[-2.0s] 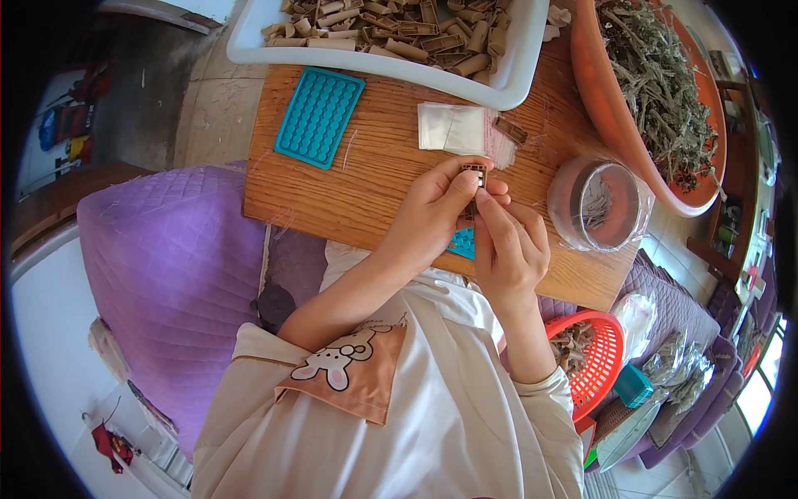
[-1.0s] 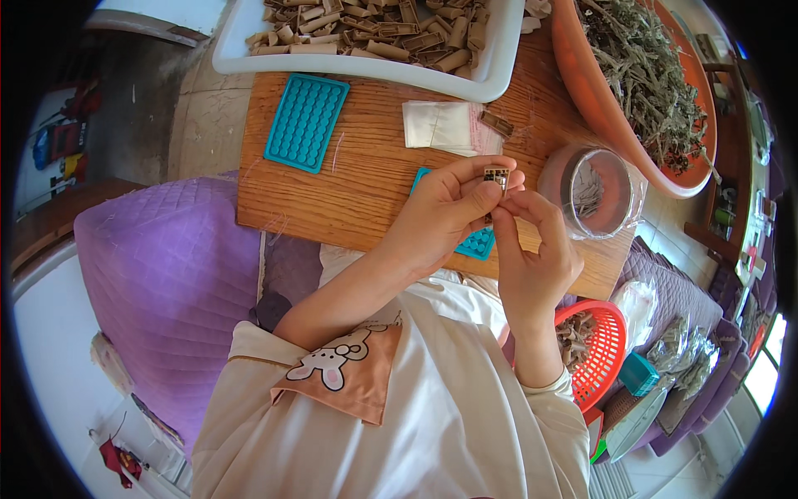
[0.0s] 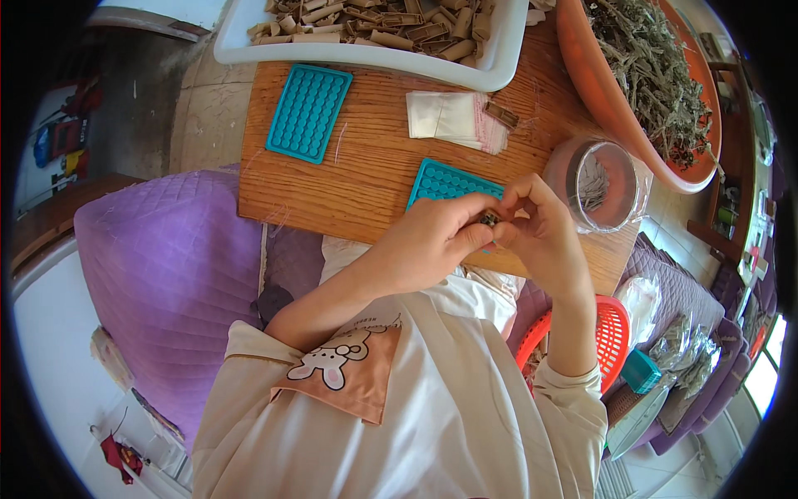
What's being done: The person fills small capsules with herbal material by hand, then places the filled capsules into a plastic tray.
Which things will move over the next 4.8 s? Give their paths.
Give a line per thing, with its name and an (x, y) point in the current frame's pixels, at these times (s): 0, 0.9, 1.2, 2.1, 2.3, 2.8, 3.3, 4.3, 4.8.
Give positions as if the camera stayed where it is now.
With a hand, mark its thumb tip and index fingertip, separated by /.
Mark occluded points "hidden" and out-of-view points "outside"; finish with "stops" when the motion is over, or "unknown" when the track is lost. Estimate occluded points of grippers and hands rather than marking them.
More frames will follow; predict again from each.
brown plastic half shell with batteries and light: (489, 221) (460, 170) (460, 159) (404, 159) (370, 168) (352, 158) (362, 159) (475, 164) (451, 176)
brown plastic half shell cover: hidden hidden hidden hidden hidden hidden (508, 73) (491, 168) (464, 177)
left hand: (483, 232)/(493, 213) (462, 153)/(477, 142) (465, 144)/(477, 132) (383, 139)/(409, 123) (348, 151)/(377, 131) (329, 146)/(353, 117) (348, 162)/(362, 115) (478, 183)/(474, 139) (476, 197)/(480, 167)
right hand: (491, 230)/(503, 207) (518, 172)/(512, 161) (512, 175)/(509, 167) outside outside outside (522, 88)/(523, 73) (460, 194)/(473, 172) (447, 201)/(455, 186)

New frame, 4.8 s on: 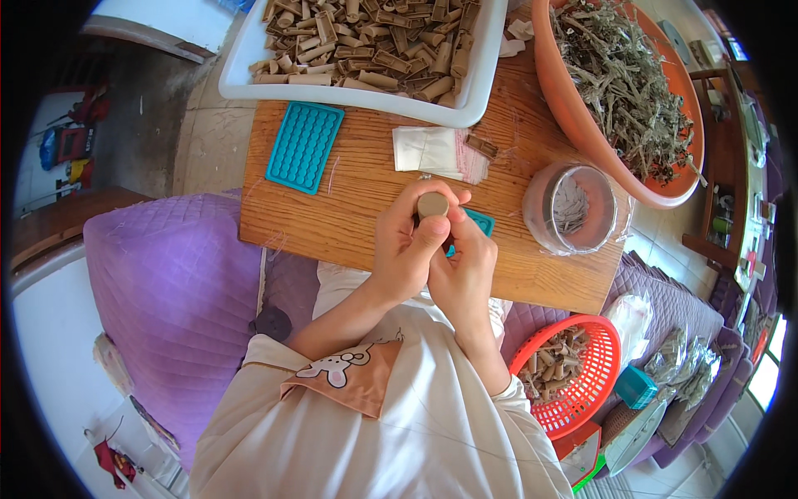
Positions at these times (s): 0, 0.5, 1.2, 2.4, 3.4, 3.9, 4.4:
brown plastic half shell with batteries and light: (428, 206) (414, 176) (442, 200) (456, 253) (492, 283) hidden hidden
brown plastic half shell cover: (439, 206) (422, 177) (447, 201) (462, 255) (496, 287) hidden hidden
brown plastic half shell: (481, 146) (481, 146) (481, 146) (481, 146) (481, 146) (479, 174) (476, 206)
left hand: (445, 225)/(453, 197) (410, 175)/(436, 176) (428, 184)/(459, 184) (461, 246)/(476, 231) (495, 256)/(509, 253) (480, 151)/(485, 137) (477, 208)/(477, 206)
right hand: (425, 228)/(433, 214) (579, 218)/(582, 207) (570, 192)/(572, 188) (481, 271)/(490, 255) (513, 279)/(518, 266) (592, 340)/(598, 325) (566, 60)/(564, 46)

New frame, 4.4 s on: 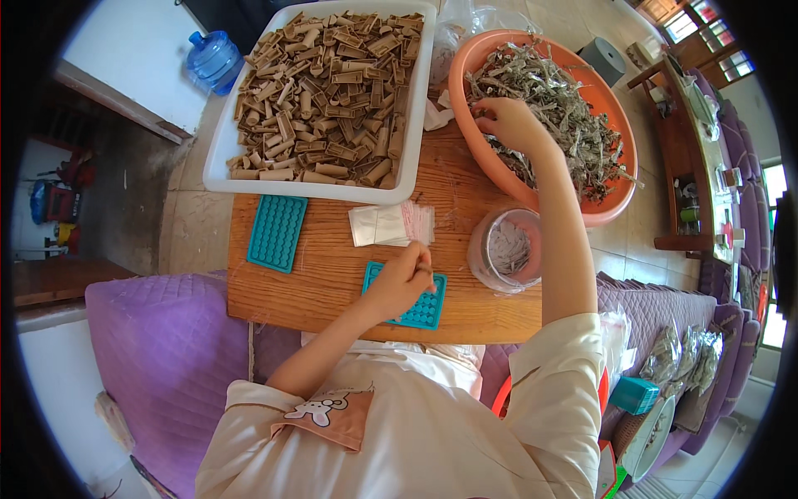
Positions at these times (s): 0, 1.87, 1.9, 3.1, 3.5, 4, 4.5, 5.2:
brown plastic half shell: (424, 266) (410, 271) (408, 273) (412, 277) (412, 291) (403, 281) (397, 277) (383, 277)
small LED module with wire sprig: hidden (449, 265) (446, 265) (426, 285) (424, 296) (411, 291) (404, 286) (387, 284)
left hand: (425, 268)/(425, 265) (443, 266)/(445, 250) (444, 270)/(444, 254) (419, 290)/(415, 248) (421, 317)/(417, 265) (405, 284)/(411, 251) (389, 272)/(400, 252) (373, 271)/(386, 257)
right hand: (483, 118)/(480, 106) (472, 319)/(461, 297) (469, 314)/(464, 288) (434, 292)/(440, 282) (430, 302)/(435, 296) (419, 302)/(423, 288) (423, 299)/(431, 291) (412, 299)/(422, 258)

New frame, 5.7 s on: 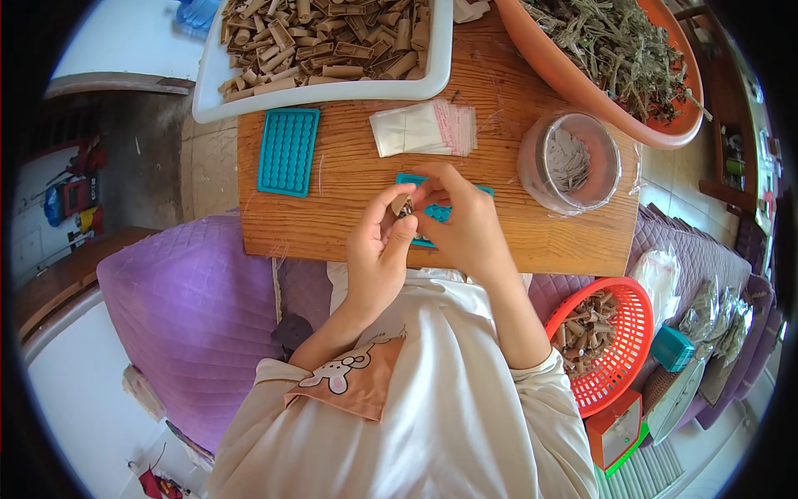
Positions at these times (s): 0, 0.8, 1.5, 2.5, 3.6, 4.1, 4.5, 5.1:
brown plastic half shell: (403, 206) (384, 225) (384, 226) (383, 218) (409, 236) (415, 264) (364, 235) (375, 232)
small LED module with wire sprig: (405, 212) (385, 235) (383, 235) hidden hidden hidden (364, 247) (376, 245)
left hand: (408, 211)/(405, 183) (380, 219)/(389, 191) (384, 218)/(395, 201) (384, 223)/(397, 208) (410, 242)/(419, 223) (417, 271)/(432, 257) (368, 224)/(384, 205) (369, 222)/(388, 204)
right hand: (416, 214)/(422, 177) (439, 236)/(441, 225) (433, 228)/(433, 212) (428, 237)/(426, 218) (428, 243)/(427, 240) (422, 263)/(412, 232) (344, 190)/(325, 164) (283, 22)/(294, 12)

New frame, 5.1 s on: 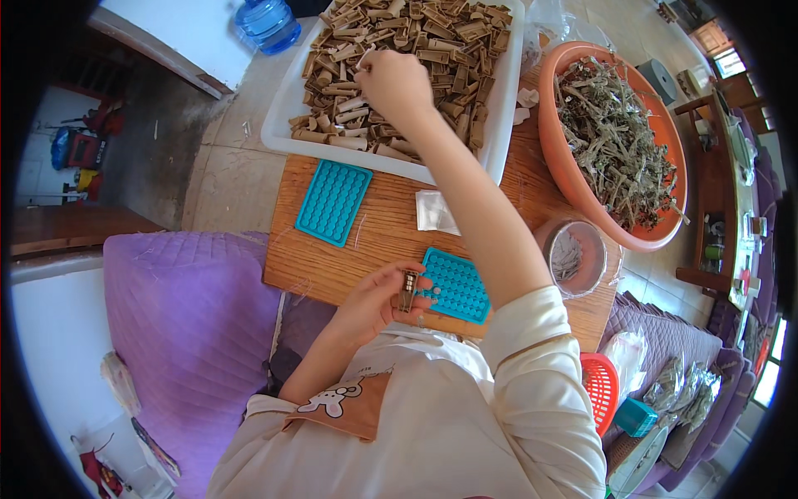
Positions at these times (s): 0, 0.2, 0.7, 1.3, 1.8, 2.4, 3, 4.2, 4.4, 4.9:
brown plastic half shell: (408, 291) (402, 269) (443, 254) (482, 269) (488, 274) (478, 277) (437, 278) (442, 283) (447, 289) (482, 306)
small LED module with wire sprig: (407, 302) (403, 281) (446, 266) hidden hidden hidden (439, 308) (444, 311) (449, 315) (462, 323)
brown plastic half shell cover: hidden (407, 113) (470, 227) (493, 271) (493, 280) (482, 280) (441, 280) (445, 283) (451, 289) (485, 307)
small white plastic tab: hidden hidden hidden hidden hidden hidden hidden hidden (573, 240) (555, 252)
left hand: (406, 281)/(422, 270) (390, 254)/(410, 245) (433, 250)/(440, 226) (485, 283)/(487, 251) (491, 292)/(493, 260) (481, 287)/(490, 271) (429, 262)/(450, 265) (439, 278)/(451, 263) (444, 280)/(456, 265) (478, 292)/(491, 283)
right hand: (367, 80)/(377, 74) (420, 115)/(417, 112) (478, 249)/(486, 229) (476, 287)/(488, 271) (475, 293)/(484, 279) (453, 296)/(465, 286) (562, 243)/(564, 239) (570, 239)/(570, 237) (579, 244)/(577, 240) (557, 259)/(554, 248)

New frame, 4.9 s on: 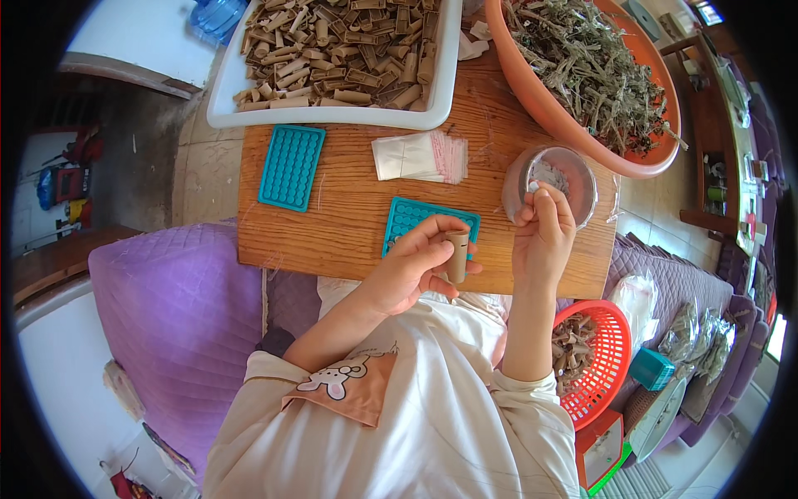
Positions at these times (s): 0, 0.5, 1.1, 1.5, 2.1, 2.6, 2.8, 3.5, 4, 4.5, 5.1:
brown plastic half shell: (455, 256) (435, 230) (432, 226) (426, 226) (422, 226) (420, 230) (422, 236) (451, 260) hidden hidden hidden
small LED module with wire sprig: (434, 277) (449, 286) (442, 278) (428, 273) (425, 271) (419, 273) (417, 274) hidden hidden hidden hidden
brown plastic half shell cover: (459, 256) (439, 229) (436, 226) (430, 225) (427, 225) (425, 229) (426, 237) (455, 263) hidden hidden hidden
small white plastic tab: (534, 186) (490, 206) (440, 207) (436, 211) (433, 209) (431, 216) (432, 222) (467, 245) hidden hidden hidden
brown plastic half shell: hidden hidden hidden hidden hidden hidden hidden hidden hidden (375, 50) (355, 32)
left hand: (447, 240)/(464, 228) (412, 212)/(441, 206) (408, 208)/(439, 212) (412, 208)/(434, 211) (410, 204)/(433, 205) (414, 211)/(433, 209) (419, 221)/(432, 213) (456, 241)/(468, 233) (363, 75)/(373, 59) (369, 53)/(367, 51) (355, 28)/(353, 9)
right hand: (538, 193)/(532, 182) (502, 200)/(494, 194) (447, 204)/(448, 202) (442, 212)/(443, 208) (440, 206)/(440, 206) (435, 214)/(436, 213) (436, 219)/(440, 220) (469, 247)/(471, 238) (590, 333)/(592, 326) (570, 81)/(586, 86) (699, 97)/(695, 55)

